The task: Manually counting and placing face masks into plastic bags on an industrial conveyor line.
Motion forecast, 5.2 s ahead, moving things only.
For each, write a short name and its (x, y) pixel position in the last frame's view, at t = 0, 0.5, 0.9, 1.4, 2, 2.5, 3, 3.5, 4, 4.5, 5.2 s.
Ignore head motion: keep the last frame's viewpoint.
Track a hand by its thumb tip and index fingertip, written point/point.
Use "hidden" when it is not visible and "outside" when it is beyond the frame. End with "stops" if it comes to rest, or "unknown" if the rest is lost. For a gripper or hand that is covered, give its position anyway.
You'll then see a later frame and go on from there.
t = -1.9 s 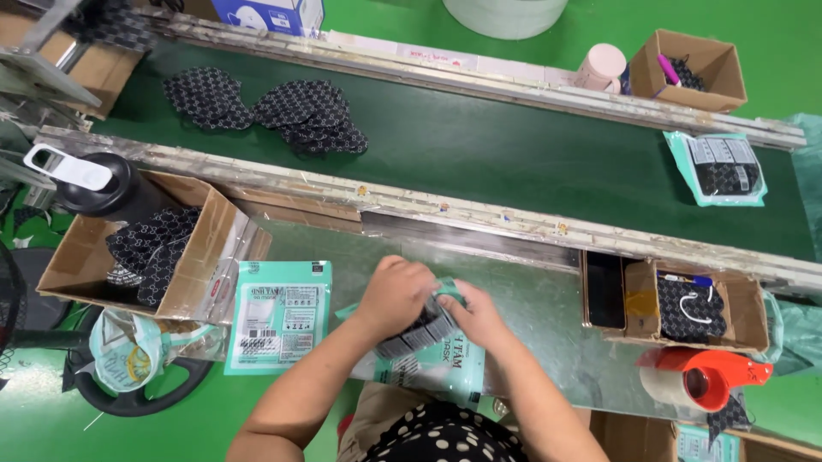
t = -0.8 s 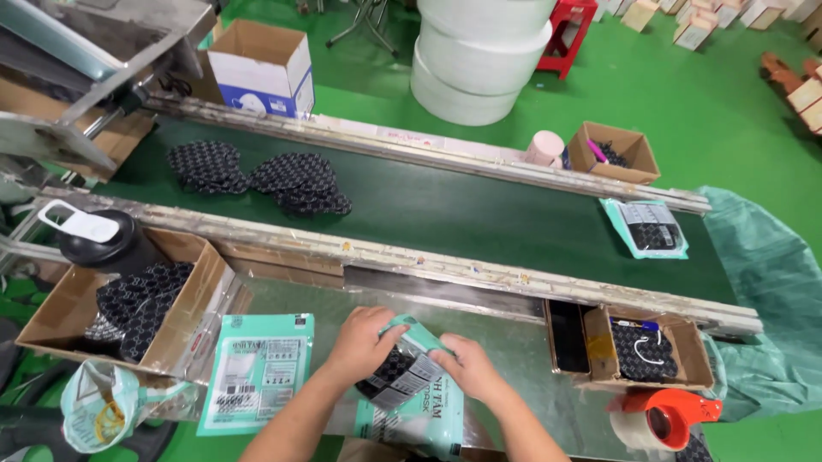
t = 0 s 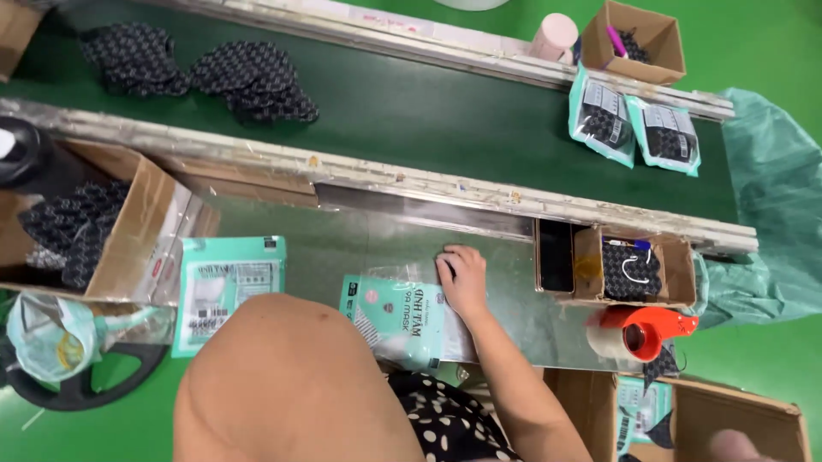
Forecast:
teal plastic mask bag: (229, 285) (229, 285) (229, 285) (229, 285) (229, 285) (229, 285) (199, 296) (288, 240) (328, 259) (351, 301) (350, 298)
stack of black patterned masks: (254, 82) (254, 82) (254, 82) (242, 74) (387, 236) (389, 265) (397, 266) (395, 255) (394, 266) (361, 305) hidden
right hand: (439, 265)/(440, 260) (437, 266)/(438, 261) (431, 263)/(434, 258) (433, 261)/(436, 257) (408, 251)/(410, 207) (390, 299)/(408, 247) (400, 282)/(395, 264) (390, 284)/(391, 258) (385, 298)/(381, 279) (372, 315)/(369, 305) (377, 284)/(372, 273)

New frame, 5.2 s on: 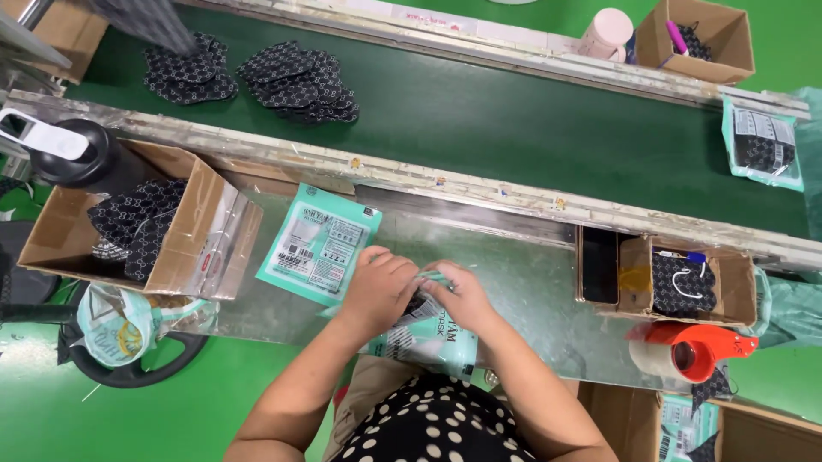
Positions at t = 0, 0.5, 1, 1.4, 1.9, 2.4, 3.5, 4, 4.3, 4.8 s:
teal plastic mask bag: (408, 308) (394, 283) (710, 141) stops
teal plastic mask bag: (319, 244) (319, 244) (319, 244) (319, 244) (319, 244) (313, 248) (399, 276) (402, 310) stops
stack of black patterned masks: (297, 83) (297, 83) (291, 65) (413, 178) (451, 256) (453, 274) (447, 275) (415, 311) hidden hidden
left hand: (418, 278)/(413, 274) (391, 249)/(387, 242) (337, 113)/(298, 58) (390, 202)/(408, 190) (426, 299)/(424, 222) (345, 218)/(342, 204) (401, 257)/(399, 247) (423, 273)/(420, 274) (422, 276)/(416, 271) (425, 283)/(416, 277)
right hand: (424, 288)/(420, 277) (439, 282)/(444, 280) (456, 279)/(460, 272) (451, 262)/(475, 227) (442, 290)/(446, 260) (453, 289)/(448, 273) (427, 301)/(424, 285) (413, 316)/(414, 302) (429, 291)/(432, 272) (430, 286)/(430, 282)

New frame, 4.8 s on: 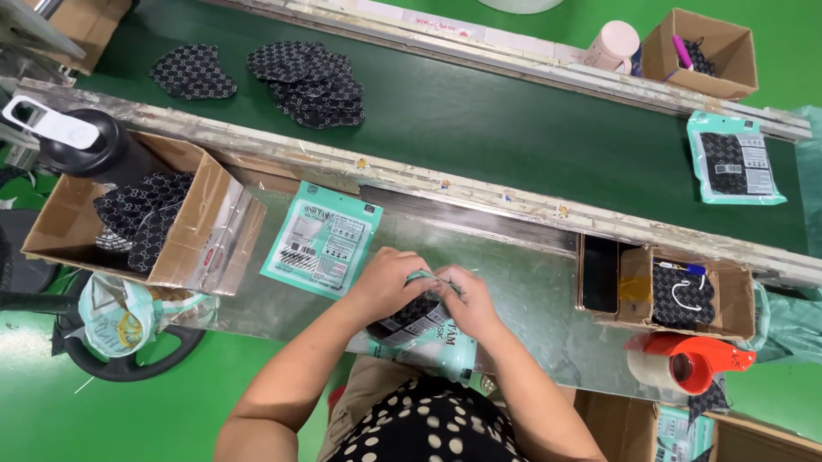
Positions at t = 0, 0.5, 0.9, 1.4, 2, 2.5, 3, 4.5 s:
teal plastic mask bag: (411, 312) (409, 291) (585, 173) (635, 135) stops
teal plastic mask bag: (321, 240) (321, 240) (321, 240) (321, 240) (321, 240) (321, 240) (315, 249) (405, 279)
stack of black patterned masks: (308, 83) (308, 83) (307, 79) (378, 113) (448, 234) (440, 248) (464, 264) (402, 282)
left hand: (432, 283)/(423, 277) (417, 261)/(405, 257) (368, 131)/(328, 77) (376, 151)/(384, 141) (423, 287)/(420, 209) (420, 271)/(419, 227) (335, 217)/(324, 205) (414, 251)/(408, 251)
right hand: (436, 287)/(436, 283) (449, 285)/(459, 288) (497, 265)/(500, 254) (456, 257)/(486, 222) (450, 277)/(465, 244) (435, 295)/(455, 246) (452, 279)/(455, 265) (430, 299)/(426, 293)

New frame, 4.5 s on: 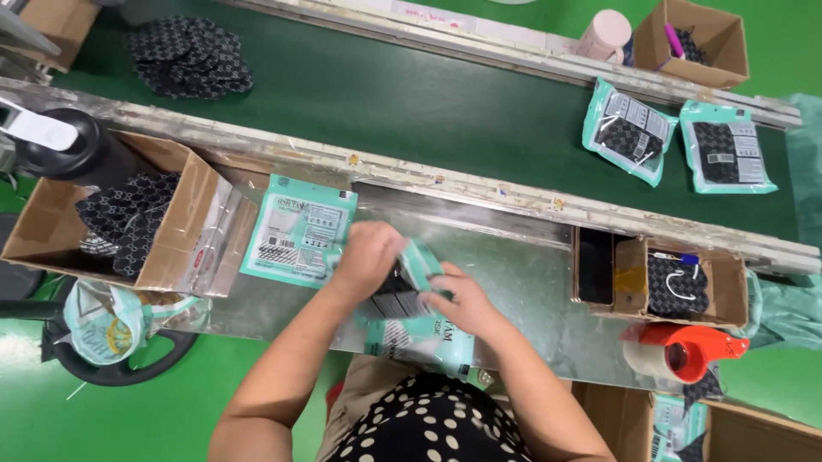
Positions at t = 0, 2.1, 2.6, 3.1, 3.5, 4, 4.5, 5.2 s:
teal plastic mask bag: (398, 280) (665, 123) stops
stack of black patterned masks: (189, 58) (189, 58) (189, 58) (189, 58) (307, 72) (347, 98) (427, 273) (422, 294)
right hand: (424, 294)/(421, 288) (451, 270)/(451, 266) (441, 272)/(442, 267) (457, 270)/(460, 265) (455, 270)/(458, 266) (454, 269)/(458, 260) (436, 295)/(468, 241) (431, 294)/(435, 260)

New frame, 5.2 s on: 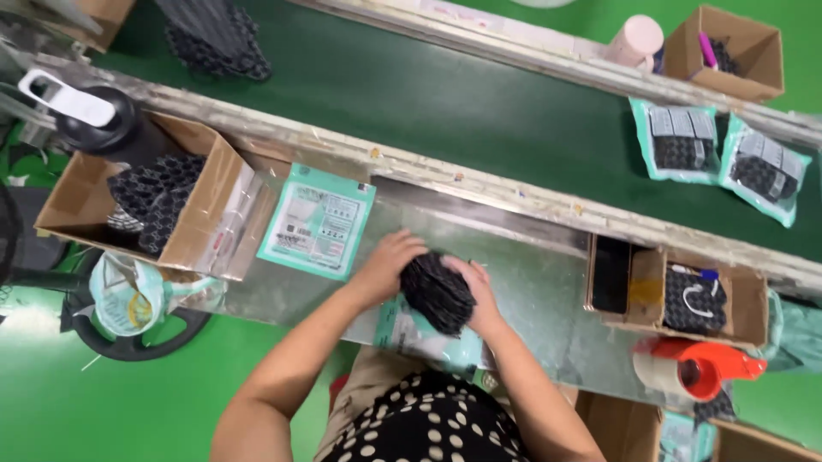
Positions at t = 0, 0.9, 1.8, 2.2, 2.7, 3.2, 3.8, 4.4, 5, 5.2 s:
teal plastic mask bag: (317, 222) (322, 234) (411, 276) (433, 315) (442, 323) (446, 304) (648, 272) outside stops
stack of black patterned masks: (437, 291) (458, 272) (460, 278) (449, 323) hidden hidden hidden hidden hidden hidden
bundle of empty teal bags: hidden hidden hidden hidden hidden hidden (682, 444) (599, 448) outside outside
left hand: (406, 268)/(424, 250) (342, 207)/(329, 199) (428, 256)/(427, 252) (460, 288)/(461, 283) (464, 293)/(462, 287) (452, 270)/(452, 263) (447, 315)/(452, 281) (416, 297)/(419, 268) (454, 312)/(457, 279) (522, 342)/(537, 313)
right hand: (443, 295)/(450, 261) (449, 284)/(454, 269) (437, 304)/(440, 280) (427, 320)/(425, 309) (462, 296)/(461, 289) (484, 297)/(490, 301) (747, 441)/(742, 435) outside outside outside

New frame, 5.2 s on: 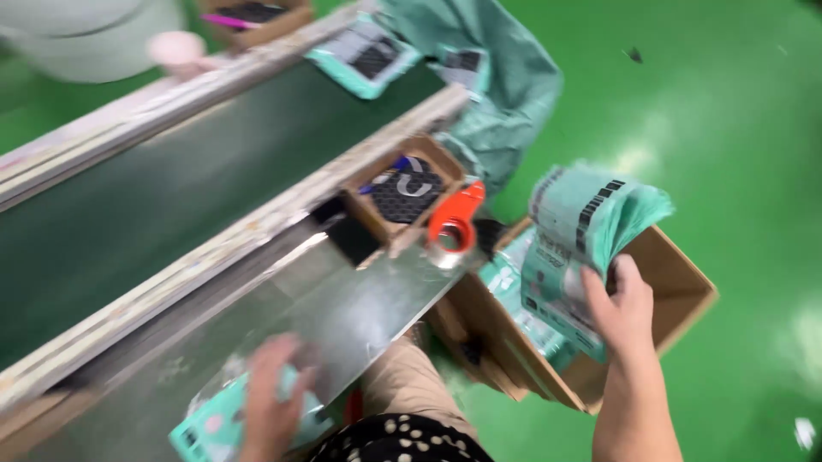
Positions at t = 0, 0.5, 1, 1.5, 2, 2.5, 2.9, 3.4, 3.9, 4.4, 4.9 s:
stack of black patterned masks: outside outside outside outside outside outside outside outside (88, 213) (201, 377) (208, 389)
bundle of empty teal bags: (584, 250) (171, 400) outside outside outside outside outside outside stops
left hand: (311, 373)/(294, 345) (219, 399)/(238, 367) outside/(125, 435) outside/(63, 459) (203, 444)/(216, 427) outside outside outside (128, 230)/(108, 208) (201, 422)/(145, 366) (213, 408)/(201, 372)
right hand: (585, 271)/(596, 268) (230, 423)/(195, 416) (242, 459)/(225, 460) (271, 403)/(267, 402) (188, 461)/(162, 444) (236, 383)/(223, 384) (251, 352)/(243, 350) (264, 345)/(254, 318) (265, 347)/(254, 322) (253, 373)/(224, 328) (250, 417)/(211, 355)

